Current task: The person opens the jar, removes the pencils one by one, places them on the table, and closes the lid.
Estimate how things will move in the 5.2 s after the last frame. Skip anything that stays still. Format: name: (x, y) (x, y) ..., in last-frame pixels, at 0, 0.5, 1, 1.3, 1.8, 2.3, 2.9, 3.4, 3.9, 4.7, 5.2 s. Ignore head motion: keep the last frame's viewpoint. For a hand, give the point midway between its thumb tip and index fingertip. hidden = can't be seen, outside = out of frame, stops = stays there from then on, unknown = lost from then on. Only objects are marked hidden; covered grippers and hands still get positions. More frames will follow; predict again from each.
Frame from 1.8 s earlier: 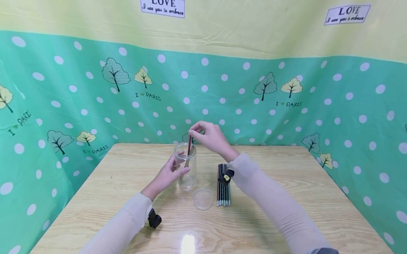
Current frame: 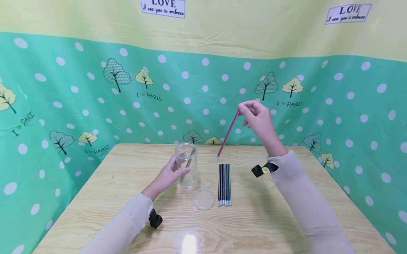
red pencil: (228, 133) (234, 157) (236, 177) (234, 183) (233, 185) (233, 185) (232, 184) (231, 185) (231, 190) stops
right hand: (237, 105) (240, 129) (239, 153) (236, 159) (232, 165) (230, 168) (230, 168) (230, 167) (229, 160) (212, 147) (198, 144)

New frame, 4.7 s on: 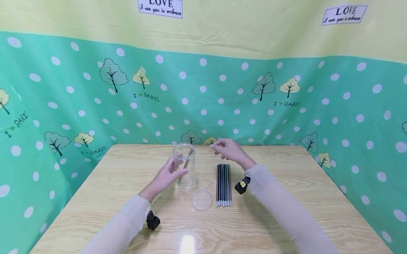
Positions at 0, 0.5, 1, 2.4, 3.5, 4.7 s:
teal pencil: (188, 160) (188, 160) (188, 160) (188, 161) (187, 160) (192, 145)
right hand: (210, 148) (196, 145) (186, 146) (184, 148) (188, 148) (200, 127)

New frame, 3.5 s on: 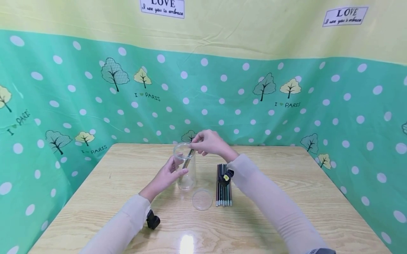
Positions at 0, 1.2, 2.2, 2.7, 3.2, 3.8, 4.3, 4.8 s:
teal pencil: (188, 159) (193, 144) (218, 127) (229, 137) (232, 153) (235, 167) (234, 179) (234, 183)
right hand: (188, 147) (201, 126) (232, 106) (239, 111) (237, 126) (236, 143) (233, 155) (231, 160)

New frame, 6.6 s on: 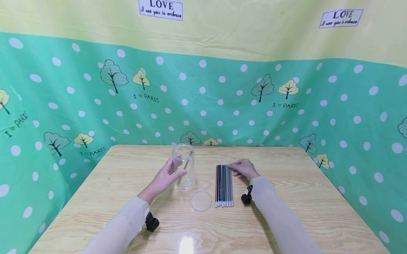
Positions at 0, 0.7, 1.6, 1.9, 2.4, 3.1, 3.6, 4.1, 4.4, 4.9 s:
right hand: (228, 167) (229, 165) (217, 150) (205, 147) (190, 146) (184, 151) (184, 151) (185, 151) (186, 149) (188, 146)

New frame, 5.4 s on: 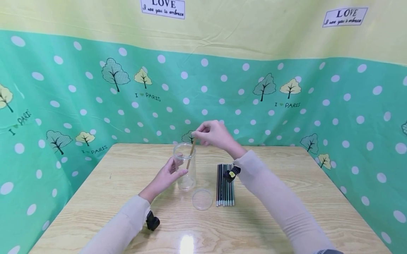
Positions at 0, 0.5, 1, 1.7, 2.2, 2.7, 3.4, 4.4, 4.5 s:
yellow pencil: (191, 155) (193, 146) (199, 135) (217, 130) (227, 141) (236, 157) (239, 178) (237, 185) (236, 185)
right hand: (191, 136) (199, 126) (211, 115) (234, 110) (240, 120) (242, 133) (236, 152) (233, 165) (233, 167)

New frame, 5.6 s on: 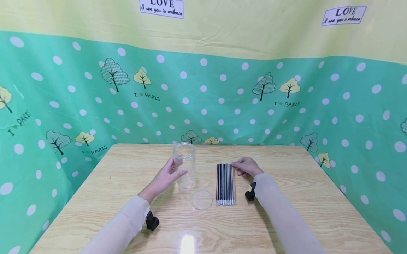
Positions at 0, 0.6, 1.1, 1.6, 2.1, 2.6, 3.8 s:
clear round jar lid: (202, 199) (202, 199) (202, 199) (202, 199) (201, 199) (201, 199) (206, 159)
right hand: (232, 166) (232, 164) (221, 164) (205, 177) (195, 198) (195, 201) (197, 159)

